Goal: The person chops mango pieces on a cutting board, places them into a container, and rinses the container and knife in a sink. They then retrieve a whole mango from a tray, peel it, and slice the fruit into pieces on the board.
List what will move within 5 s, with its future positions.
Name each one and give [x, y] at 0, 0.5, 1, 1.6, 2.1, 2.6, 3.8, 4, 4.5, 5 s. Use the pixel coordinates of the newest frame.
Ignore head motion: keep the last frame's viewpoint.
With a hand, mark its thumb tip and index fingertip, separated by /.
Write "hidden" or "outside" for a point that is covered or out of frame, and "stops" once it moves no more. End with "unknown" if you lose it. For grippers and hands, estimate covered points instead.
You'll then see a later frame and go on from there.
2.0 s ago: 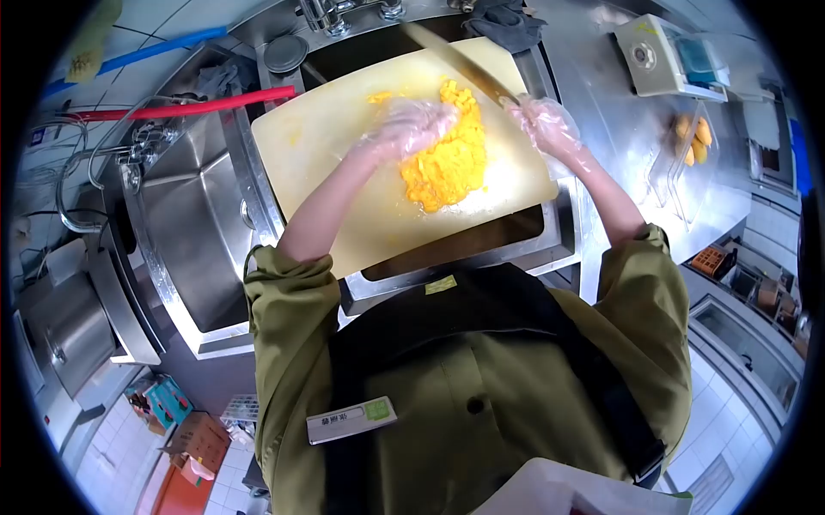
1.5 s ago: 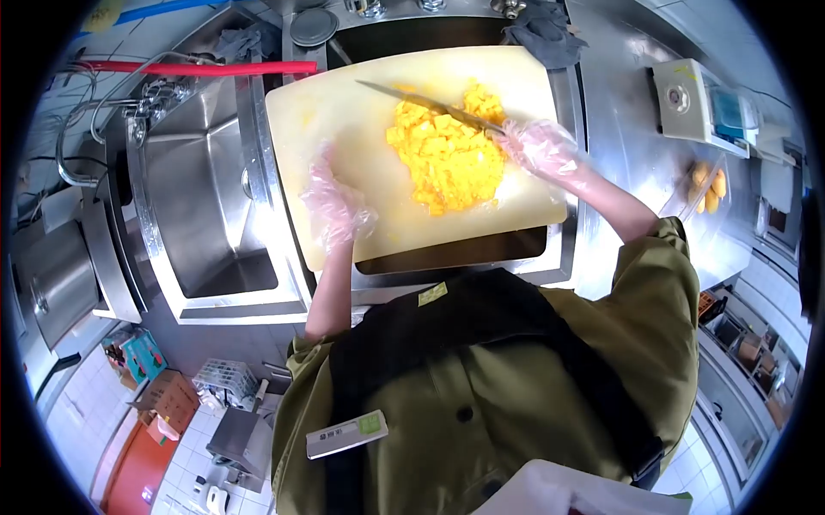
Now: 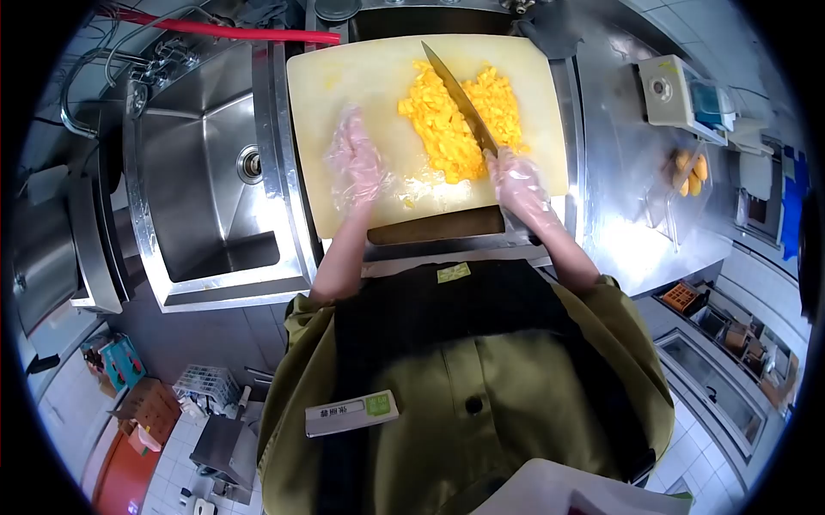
chef's knife with black handle: [469, 113] [470, 112] [474, 113] [474, 112] [482, 107] [457, 123] [425, 112] [419, 109] [403, 105] [398, 97]
small mango scrap: hidden hidden hidden [385, 118] [375, 30] hidden hidden hidden hidden hidden
left hand: [360, 121]/[357, 109] [429, 128]/[431, 119] [422, 139]/[426, 134] [376, 113]/[379, 103] [370, 27]/[365, 21] [410, 54]/[406, 41] [377, 54]/[387, 37] [371, 58]/[384, 39] [379, 84]/[386, 58] [367, 82]/[372, 54]
right hand: [493, 158]/[502, 165] [487, 157]/[495, 161] [487, 161]/[493, 169] [487, 161]/[492, 165] [492, 163]/[498, 167] [463, 167]/[456, 178] [415, 145]/[418, 141] [410, 148]/[412, 145] [390, 153]/[395, 143] [383, 145]/[389, 134]

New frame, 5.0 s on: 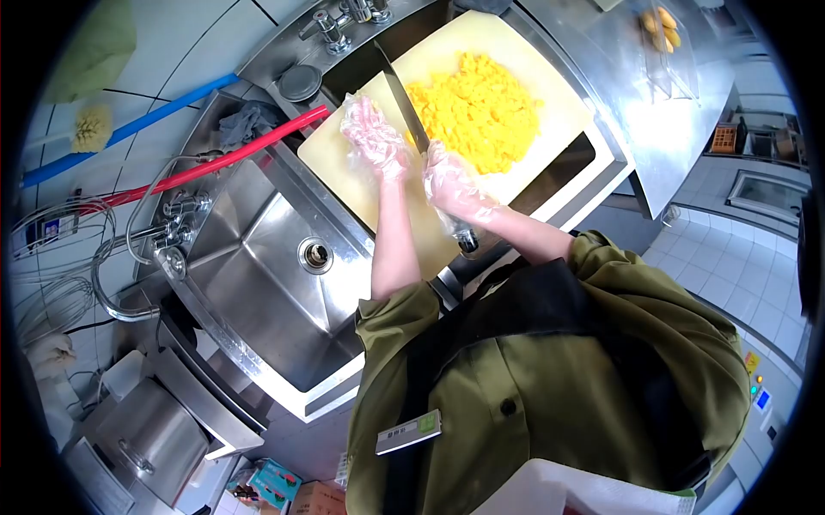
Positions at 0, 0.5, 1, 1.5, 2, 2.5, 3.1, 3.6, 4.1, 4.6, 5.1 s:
chef's knife with black handle: [415, 126] [481, 111] [487, 104] [492, 61] [482, 98] [477, 113] [466, 101] [450, 101] [463, 107] [483, 108] [486, 101]
pile of chopped mango: [474, 113] [480, 109] [480, 109] [490, 117] stops
left hand: [375, 129]/[361, 104] [410, 111]/[409, 89] [442, 116]/[420, 93] [439, 106]/[434, 90] [437, 193]/[418, 177] [442, 196]/[421, 184] [439, 196]/[417, 185] [443, 199]/[416, 187] [438, 198]/[415, 187] [436, 198]/[412, 190] [446, 200]/[420, 183]
right hand: [431, 172]/[429, 160] [493, 139]/[493, 145] [492, 137]/[494, 142] [529, 88]/[535, 80] [530, 99]/[529, 88] [530, 99]/[517, 93] [516, 90]/[507, 78] [497, 81]/[488, 75] [510, 82]/[502, 78] [532, 85]/[522, 74] [533, 83]/[532, 79]

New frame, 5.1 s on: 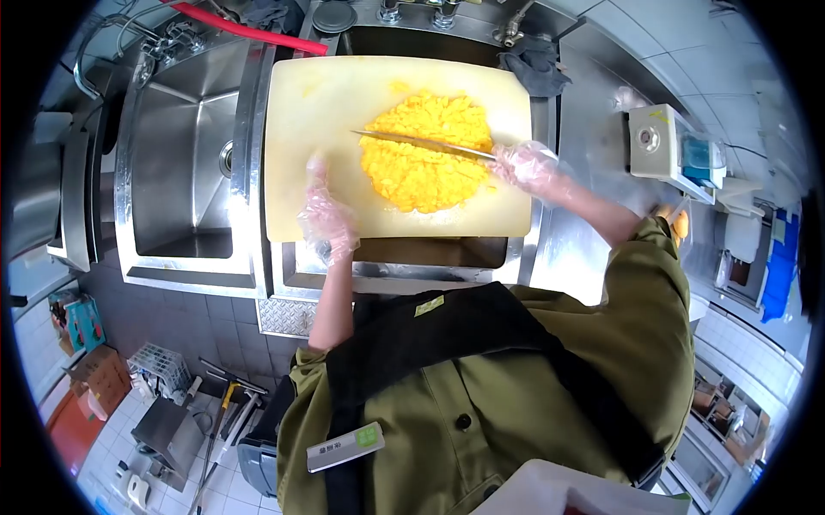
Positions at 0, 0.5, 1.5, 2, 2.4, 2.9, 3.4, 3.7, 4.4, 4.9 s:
chef's knife with black handle: [445, 147] [462, 109] [442, 142] [433, 136] [421, 89] [439, 134] [442, 123] [465, 139] [461, 166] [430, 158]
pile of chopped mango: [427, 152] [427, 152] [427, 152] [427, 152] [427, 152] [427, 152] [427, 152] [427, 152] [427, 152] [403, 158]
left hand: [330, 190]/[323, 161] [331, 181]/[325, 157] [327, 182]/[324, 161] [334, 184]/[327, 160] [324, 178]/[311, 158] [319, 181]/[302, 167] [318, 180]/[308, 162] [326, 186]/[312, 162] [353, 154]/[353, 132] [352, 152]/[356, 130]
right hand: [497, 165]/[503, 163] [494, 138]/[501, 137] [488, 164]/[501, 158] [489, 149]/[496, 151] [474, 102]/[469, 99] [489, 143]/[497, 133] [498, 147]/[499, 138] [495, 183]/[496, 184] [443, 213]/[447, 219] [426, 201]/[436, 210]

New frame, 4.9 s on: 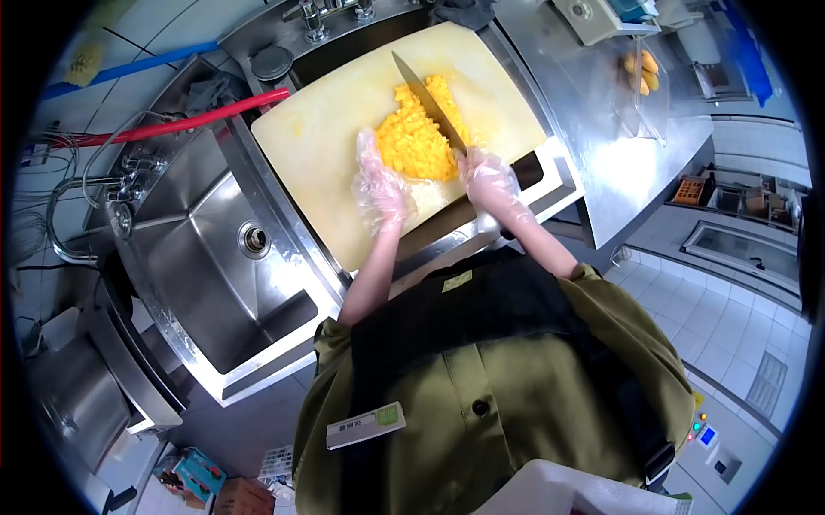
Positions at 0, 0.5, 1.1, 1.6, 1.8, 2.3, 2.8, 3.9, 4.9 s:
chef's knife with black handle: [441, 120] [460, 111] [433, 141] [423, 109] [426, 101] [431, 99] [420, 111] [410, 117] [384, 128]
pile of chopped mango: [420, 133] [428, 111] stops
left hand: [376, 152]/[364, 135] [403, 177]/[417, 173] [269, 203]/[282, 187] [294, 189]/[301, 181] [283, 197]/[292, 180] [292, 199]/[292, 182] [309, 191]/[298, 179] [313, 204]/[312, 191] [313, 199]/[318, 188]
right hand: [462, 154]/[472, 158] [478, 144]/[486, 149] [479, 145]/[484, 142] [465, 125]/[475, 123] [466, 120]/[475, 116] [464, 123]/[468, 124] [444, 144]/[447, 147] [424, 159]/[434, 157] [405, 171]/[409, 169]

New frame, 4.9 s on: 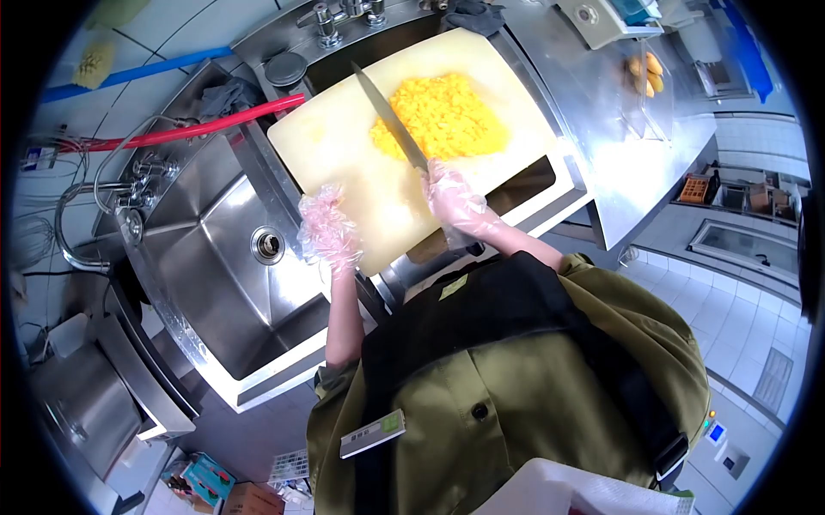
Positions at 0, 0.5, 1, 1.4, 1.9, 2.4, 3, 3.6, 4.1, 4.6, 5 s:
chef's knife with black handle: [401, 134] [443, 122] [391, 144] stops
clear square plastic container: hidden hidden hidden hidden hidden hidden [686, 99] [206, 292] [190, 240] [229, 237] [210, 292]
left hand: [334, 205]/[338, 194] [330, 202]/[330, 193] [300, 191]/[300, 180] [303, 149]/[305, 159] [293, 185]/[294, 199] [315, 165]/[316, 178] [360, 116]/[362, 124] [198, 336]/[201, 330] [180, 269]/[180, 269] [209, 271]/[213, 268] [226, 301]/[231, 294]
right hand: [424, 177]/[427, 175] [465, 169]/[467, 162] [440, 147]/[438, 140] unknown

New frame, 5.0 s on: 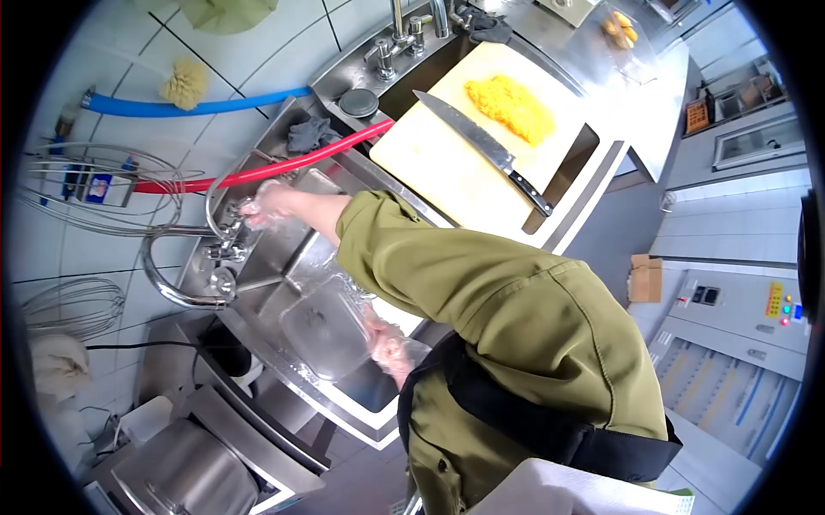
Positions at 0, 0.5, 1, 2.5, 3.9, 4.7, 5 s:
pile of chopped mango: [509, 107] [509, 107] [509, 107] [513, 118] [524, 123] [550, 21] [547, 45]
clear square plastic container: [329, 330] [351, 334] [486, 68] [530, 51] stops
left hand: [350, 334]/[354, 325] [388, 321]/[389, 299] [500, 87]/[475, 84] [491, 76]/[498, 87] [508, 87]/[501, 93] [541, 3]/[538, 4] [528, 19]/[528, 24]
right hand: [244, 212]/[255, 217] [455, 215]/[444, 219] [576, 119]/[567, 121] [518, 74]/[507, 76] [548, 113]/[544, 102] [556, 11]/[545, 8] [553, 13]/[545, 16]

